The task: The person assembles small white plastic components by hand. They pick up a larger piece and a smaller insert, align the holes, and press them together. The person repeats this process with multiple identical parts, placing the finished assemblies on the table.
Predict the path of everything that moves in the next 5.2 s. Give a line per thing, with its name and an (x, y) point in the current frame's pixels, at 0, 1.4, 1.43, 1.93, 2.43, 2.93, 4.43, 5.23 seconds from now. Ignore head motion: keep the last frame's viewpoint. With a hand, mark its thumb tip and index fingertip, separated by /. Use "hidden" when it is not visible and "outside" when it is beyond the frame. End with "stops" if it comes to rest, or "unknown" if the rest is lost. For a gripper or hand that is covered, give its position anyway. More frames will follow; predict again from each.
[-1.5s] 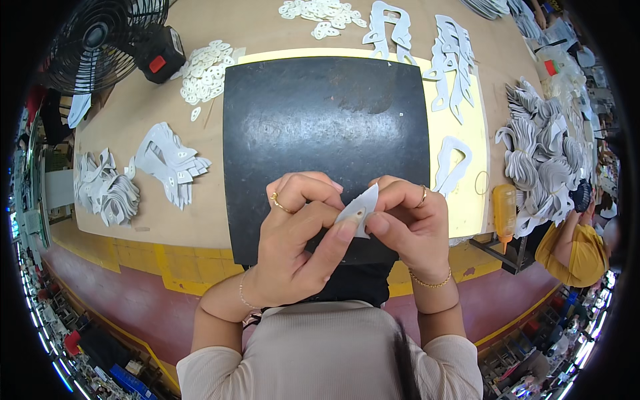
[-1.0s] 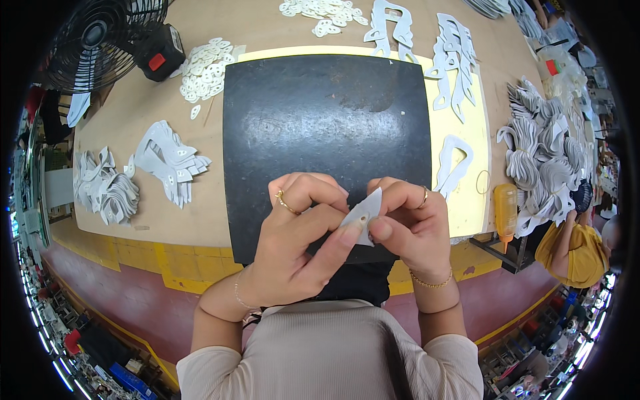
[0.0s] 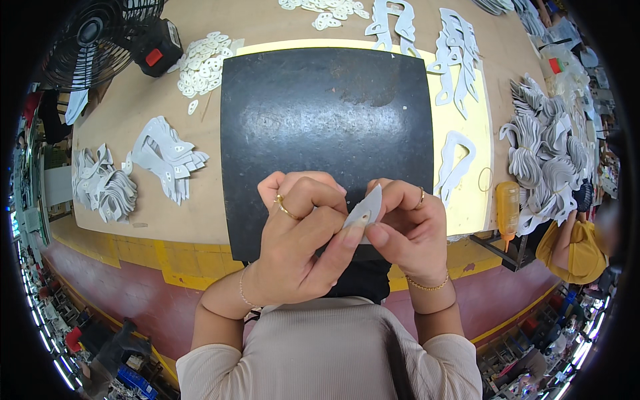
grey U-shaped cut piece: (366, 210) (367, 215) (368, 215) (360, 213) (348, 232) (349, 239) (349, 232) (345, 229)
small white two-hole insert: (363, 219) (364, 223) (364, 223) (358, 218) (348, 235) (348, 241) (348, 235) (344, 231)
left hand: (357, 233)/(348, 232) (349, 233)/(342, 229) (350, 233)/(342, 229) (342, 222)/(344, 211) (330, 231)/(327, 229) (331, 234)/(332, 229) (332, 234)/(338, 229) (331, 232)/(336, 225)
right hand: (359, 232)/(369, 221) (351, 247)/(362, 227) (351, 246)/(362, 227) (352, 238)/(368, 232) (354, 251)/(365, 245) (356, 255)/(366, 249) (360, 254)/(367, 242) (356, 247)/(361, 236)

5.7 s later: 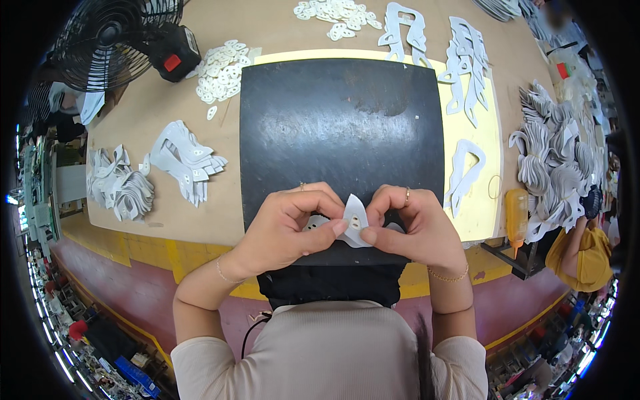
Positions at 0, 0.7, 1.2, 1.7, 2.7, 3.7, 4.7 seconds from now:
grey U-shaped cut piece: (354, 221) (356, 240) (334, 203) (274, 252) (166, 165) (182, 162) (182, 162)
grey U-shaped cut piece: (465, 172) (465, 172) (465, 172) (465, 172) hidden (459, 175) (359, 179)
left hand: (343, 227)/(349, 224) (358, 216)/(356, 214) (295, 176)/(302, 169) (305, 238)/(302, 215) (166, 147)/(151, 134) (315, 171)/(321, 154) (261, 147)/(250, 131)
right hand: (363, 231)/(367, 225) (367, 202)/(372, 203) (384, 206)/(386, 194) (327, 235)/(321, 213) (192, 129)/(185, 108) (470, 154)/(477, 148) (407, 179)/(404, 167)

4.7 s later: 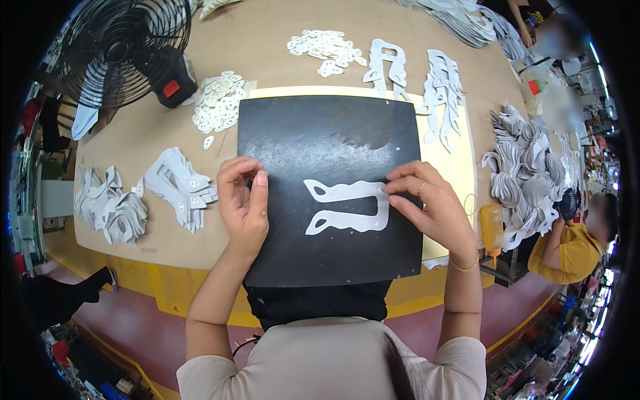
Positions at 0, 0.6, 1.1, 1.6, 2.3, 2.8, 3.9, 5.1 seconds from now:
grey U-shaped cut piece: (350, 206) (339, 218) (344, 208) (345, 207) (342, 204) (335, 208) (351, 206) (349, 209)
small white two-hole insert: (208, 142) (208, 142) (208, 142) (210, 139) (246, 170) (288, 200) (326, 224) (327, 229)
left hand: (260, 177)/(252, 162) (267, 174)/(259, 160) (200, 149)/(198, 139) (208, 145)/(203, 135) (244, 176)/(247, 160) (285, 202)/(290, 194) (318, 226)/(319, 218) (310, 237)/(309, 227)
right hand: (392, 204)/(389, 193) (343, 205)/(347, 193) (341, 181)/(342, 182) (352, 167)/(345, 181) (335, 233)/(334, 210) (347, 217)/(349, 195) (346, 246)/(342, 239) (339, 242)/(339, 228)

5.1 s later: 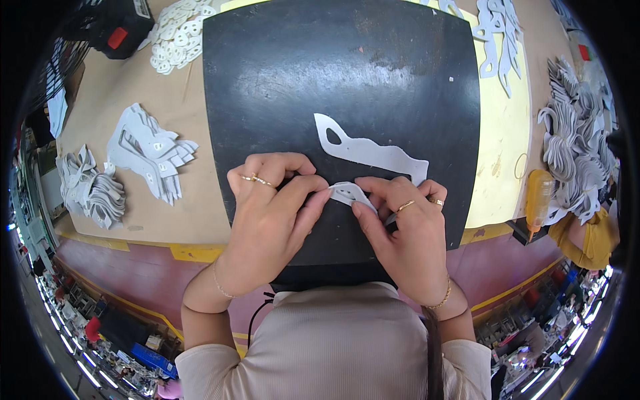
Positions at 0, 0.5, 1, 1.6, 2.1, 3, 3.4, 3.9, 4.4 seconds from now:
left hand: (320, 199)/(318, 188) (319, 201)/(317, 187) (318, 200)/(318, 187) (321, 197)/(318, 184) (322, 195)/(322, 182) (319, 207)/(324, 206) (323, 215)/(325, 204) (325, 218)/(328, 206) (320, 221)/(336, 208)

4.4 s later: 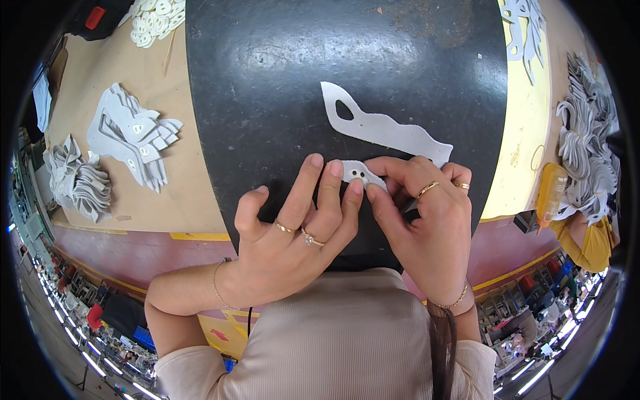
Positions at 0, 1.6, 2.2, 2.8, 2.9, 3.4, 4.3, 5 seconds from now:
grey U-shaped cut piece: (386, 136) (385, 135) (376, 170) (386, 196) (390, 192) (390, 191) (392, 190) (390, 195)
small white two-hole insert: (357, 174) (359, 169) (370, 184) (401, 233) (405, 231) (407, 234) (409, 237) (407, 251)
left hand: (324, 207)/(342, 193) (328, 203)/(357, 183) (349, 202)/(356, 195) (378, 252)/(374, 242) (384, 253)/(379, 243) (392, 251)/(383, 244) (392, 252)/(379, 248) (387, 266)/(369, 262)
right hand: (377, 191)/(375, 173) (382, 180)/(392, 181) (390, 213)/(395, 190) (409, 250)/(410, 233) (410, 248)/(414, 230) (409, 250)/(418, 231) (414, 245)/(416, 232) (414, 251)/(418, 246)

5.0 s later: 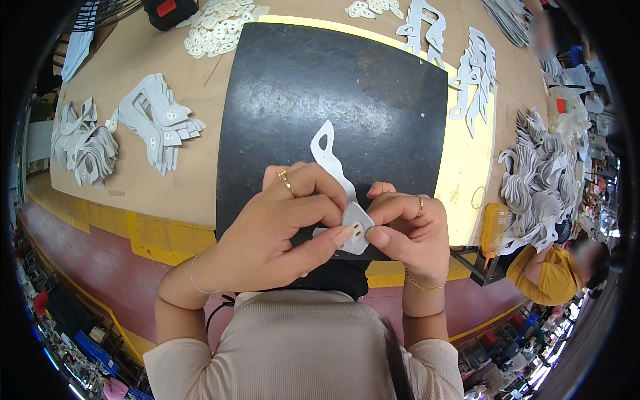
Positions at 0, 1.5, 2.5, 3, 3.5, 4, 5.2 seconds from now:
small white two-hole insert: (356, 231) (364, 241) (364, 238) (365, 234) (358, 232) (361, 250) (358, 249)
left hand: (342, 239)/(329, 236) (347, 251)/(344, 246) (343, 250)/(342, 248) (343, 248)/(345, 244) (344, 247)/(342, 242) (346, 260)/(341, 256) (346, 260)/(336, 256)
right hand: (362, 234)/(365, 230) (372, 238)/(371, 232) (363, 248)/(372, 240) (365, 247)/(370, 238) (361, 244)/(363, 233) (370, 243)/(371, 239) (362, 239)/(366, 237)

